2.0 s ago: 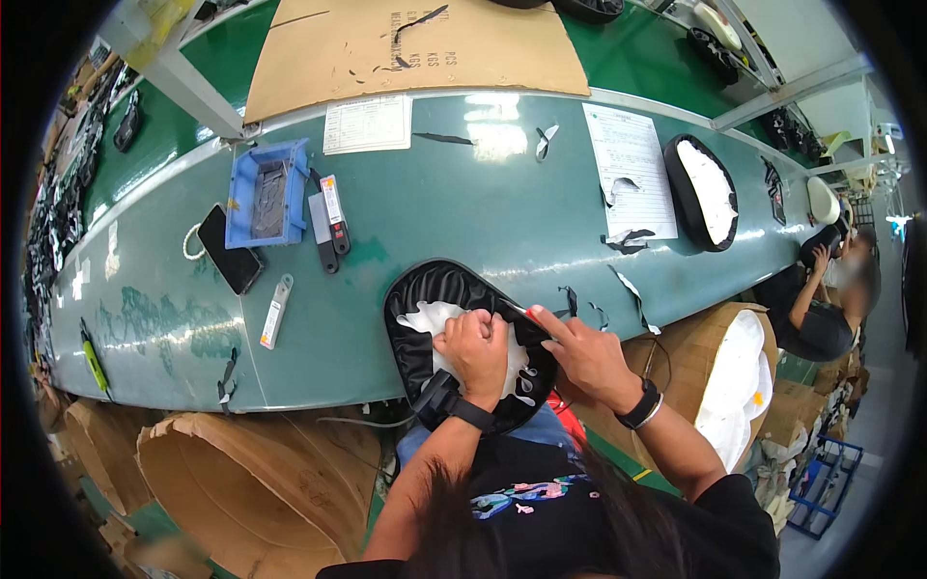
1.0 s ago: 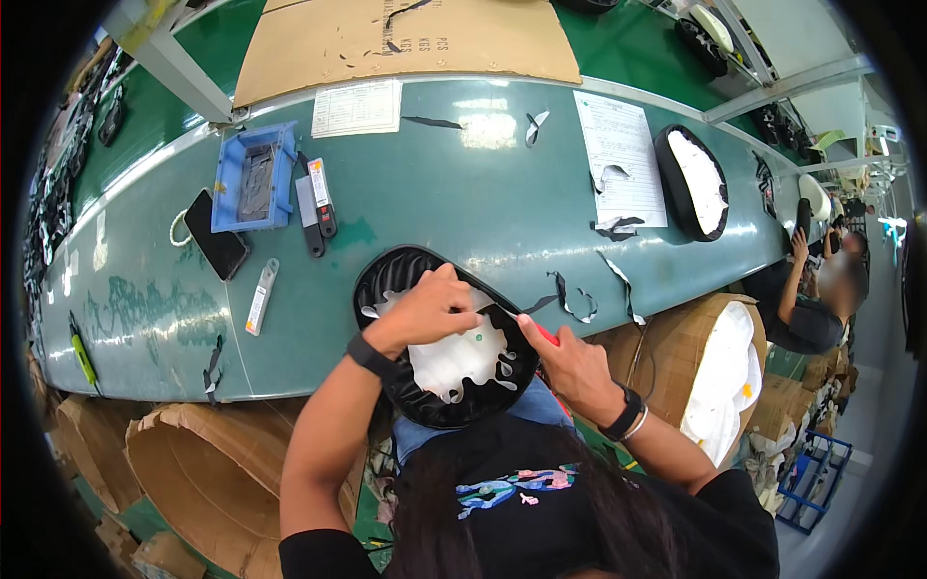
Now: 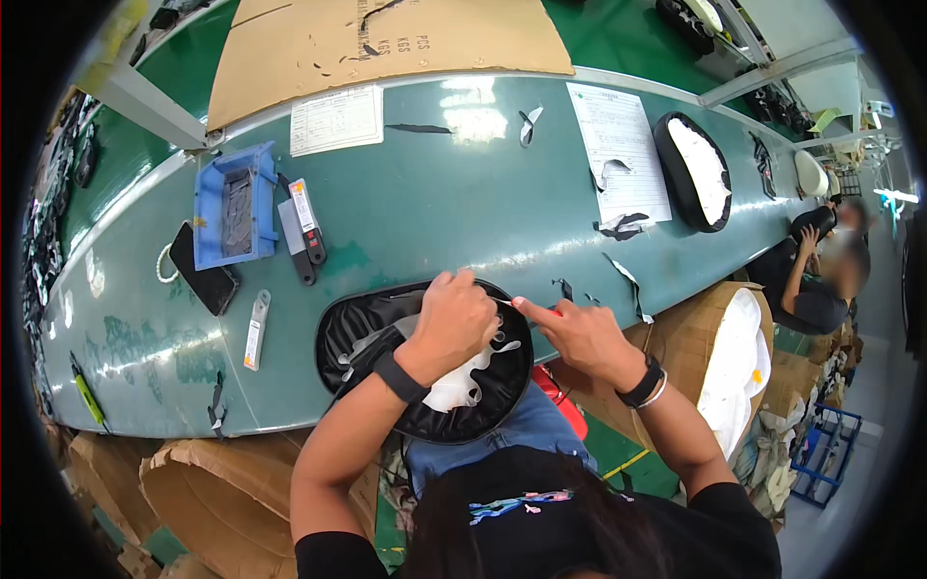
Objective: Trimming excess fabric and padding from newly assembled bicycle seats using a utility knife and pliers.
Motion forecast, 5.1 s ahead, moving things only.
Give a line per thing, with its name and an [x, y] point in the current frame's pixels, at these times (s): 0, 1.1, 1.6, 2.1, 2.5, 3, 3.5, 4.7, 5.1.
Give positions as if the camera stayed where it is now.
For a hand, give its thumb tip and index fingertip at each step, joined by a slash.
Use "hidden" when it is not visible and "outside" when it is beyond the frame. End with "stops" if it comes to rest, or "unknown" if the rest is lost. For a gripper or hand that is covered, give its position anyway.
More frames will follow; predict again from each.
red-handled utility knife: [542, 308] [542, 314] [542, 270] [527, 265] [568, 291] [580, 314] [571, 373] [577, 351] [576, 352]
black bicycle seat with white base: [427, 359] [447, 347] [484, 345] [489, 348] [490, 311] [494, 320] [480, 314] [470, 369] [463, 357]
left hand: [496, 313]/[476, 317] [446, 301]/[424, 304] [483, 295]/[470, 290] [497, 310]/[472, 318] [476, 320]/[436, 332] [495, 271]/[462, 269] [333, 244]/[327, 245] [514, 381]/[489, 390] [551, 348]/[536, 342]
right hand: [545, 331]/[520, 300] [561, 341]/[541, 309] [563, 285]/[522, 273] [554, 274]/[507, 266] [588, 314]/[551, 280] [585, 342]/[562, 295] [564, 401]/[582, 353] [589, 370]/[563, 343] [581, 375]/[574, 340]

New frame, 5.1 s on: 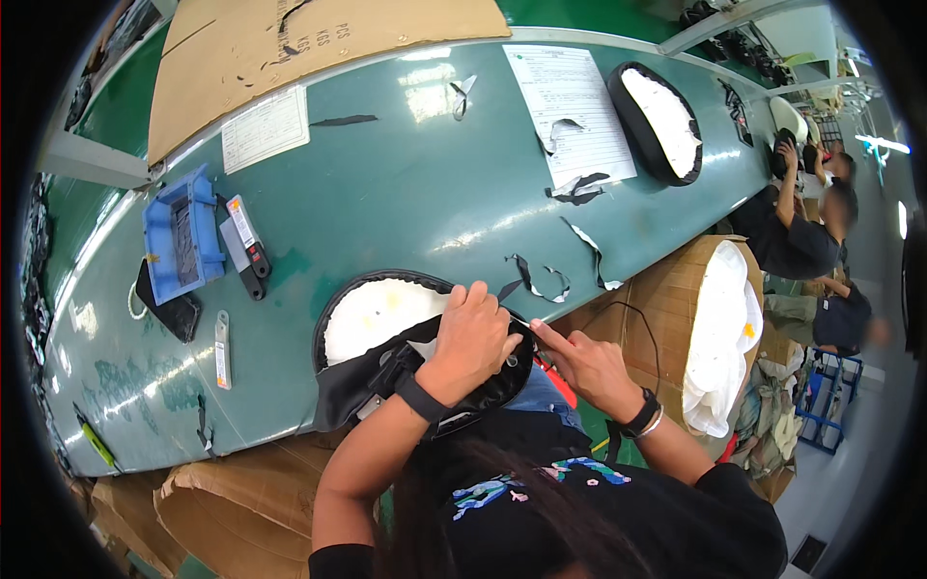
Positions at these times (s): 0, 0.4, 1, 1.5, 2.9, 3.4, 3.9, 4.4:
red-handled utility knife: [542, 331] [533, 339] [525, 296] [510, 314] [502, 253] [547, 305] [400, 246] [452, 255]
black bicycle seat with white base: [420, 350] [412, 339] [387, 322] [383, 322] [434, 306] [460, 300] [338, 351] [279, 537]
left hand: [512, 331]/[496, 326] [500, 322]/[473, 322] [483, 285]/[465, 272] [453, 282]/[431, 294] [380, 279]/[361, 297] [258, 460]/[270, 454] [333, 437]/[309, 414] [275, 525]/[284, 502]
right hand: [550, 355]/[537, 320] [534, 366]/[538, 323] [533, 328]/[529, 275] [513, 344]/[511, 294] [528, 288]/[493, 242] [542, 327]/[553, 274] [388, 314]/[398, 240] [436, 278]/[436, 245]

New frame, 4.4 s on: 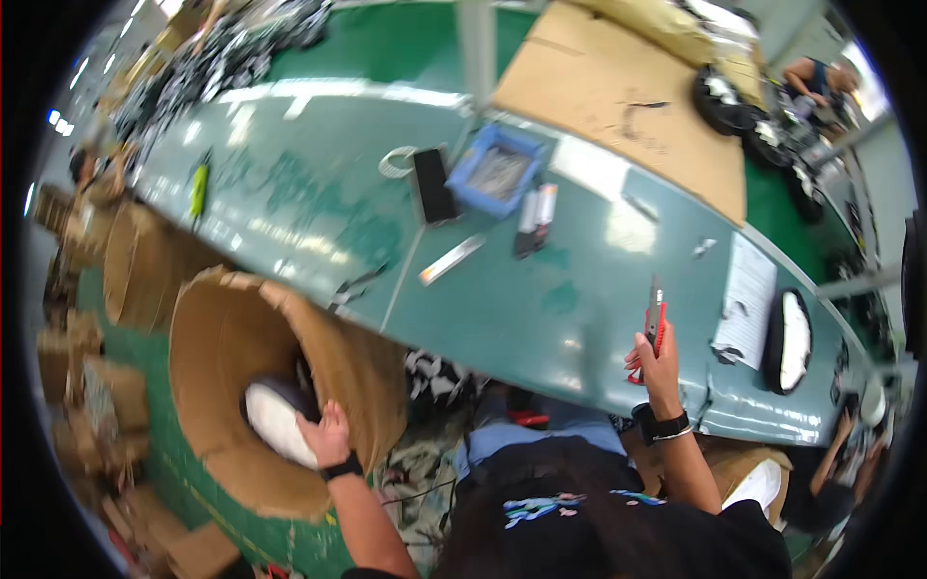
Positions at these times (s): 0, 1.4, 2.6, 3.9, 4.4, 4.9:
red-handled utility knife: [652, 330] [769, 238] [646, 366] [651, 373] [651, 396] [651, 382]
black bicycle seat with white base: [768, 140] [800, 165] [669, 330] [677, 328] [694, 321] [695, 299]
left hand: [296, 409]/[321, 403] [612, 332]/[586, 292] [603, 358]/[582, 368] [611, 365]/[604, 358] [627, 361]/[612, 359] [641, 362]/[627, 354]
right hand: [637, 336]/[644, 319] [761, 239]/[759, 241] [637, 383]/[647, 363] [658, 397]/[644, 362] [645, 421]/[651, 381] [646, 403]/[655, 368]

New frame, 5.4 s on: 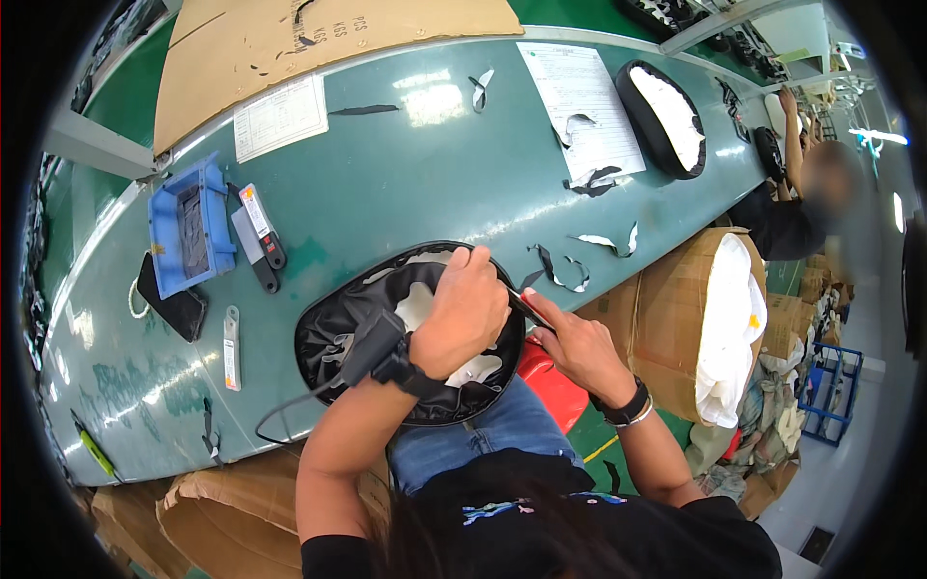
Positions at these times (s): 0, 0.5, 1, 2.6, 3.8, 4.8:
red-handled utility knife: [533, 310] [510, 321] [472, 268] [524, 399] [524, 323] [528, 334]
black bicycle seat with white base: [411, 333] [403, 336] [439, 357] [407, 346] [423, 353] [407, 314]
left hand: [501, 299]/[488, 296] [417, 244]/[397, 256] [429, 308]/[420, 300] [243, 323]/[252, 325] [492, 347]/[474, 352] [475, 283]/[449, 294]
right hand: [540, 334]/[534, 288] [526, 345]/[512, 302] [502, 269]/[452, 266] [537, 414]/[541, 364] [546, 340]/[509, 316] [534, 365]/[536, 313]

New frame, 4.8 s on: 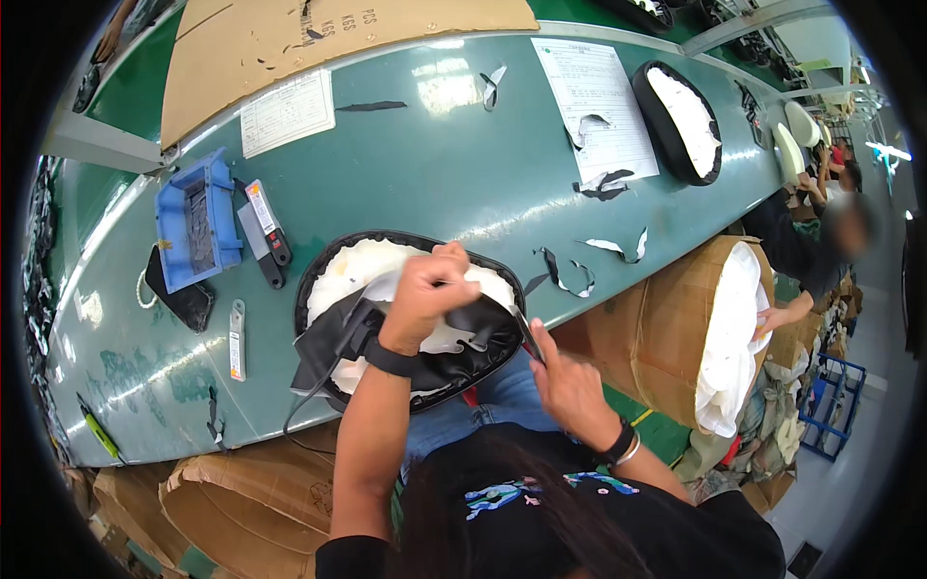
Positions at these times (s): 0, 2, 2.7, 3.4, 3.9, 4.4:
red-handled utility knife: [530, 340] [597, 12] [568, 173] [543, 322] [533, 331] [553, 334]
black bicycle seat with white base: [410, 318] [205, 491] hidden hidden hidden hidden
black bicycle seat with white base: hidden outside [486, 103] [437, 375] [434, 373] [447, 371]
left hand: [477, 291]/[452, 300] [261, 520]/[253, 513] [303, 285]/[308, 272] [473, 326]/[452, 321] [466, 340]/[455, 346] [491, 358]/[470, 361]
right hand: [534, 371]/[539, 319] [579, 14]/[585, 9] [567, 196]/[564, 192] [544, 341]/[544, 302] [553, 347]/[510, 323] [569, 351]/[534, 327]

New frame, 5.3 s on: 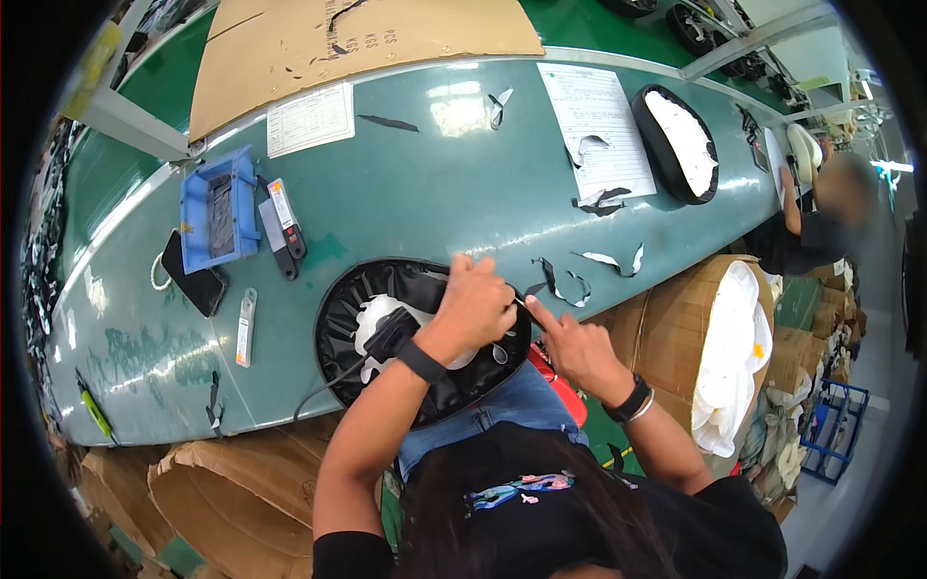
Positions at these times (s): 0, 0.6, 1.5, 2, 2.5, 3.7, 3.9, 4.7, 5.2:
red-handled utility knife: [539, 313] [522, 276] [528, 323] [483, 276] [540, 337] [524, 252] [522, 273] [538, 295] [515, 356]
black bicycle seat with white base: [423, 340] [434, 345] [431, 318] [435, 341] [406, 333] [435, 321] [437, 317] [415, 319] [391, 320]
left hand: [509, 306]/[493, 308] [404, 272]/[384, 284] [442, 307]/[425, 315] [451, 290]/[434, 290] [378, 316]/[350, 322] [483, 283]/[470, 289] [480, 284]/[465, 306] [491, 292]/[479, 284] [457, 260]/[435, 268]
right hand: [546, 341]/[536, 301] [544, 296]/[516, 264] [543, 357]/[528, 309] [508, 300]/[474, 258] [551, 362]/[524, 320] [531, 283]/[519, 233] [544, 290]/[506, 258] [546, 321]/[537, 274] [522, 381]/[528, 334]

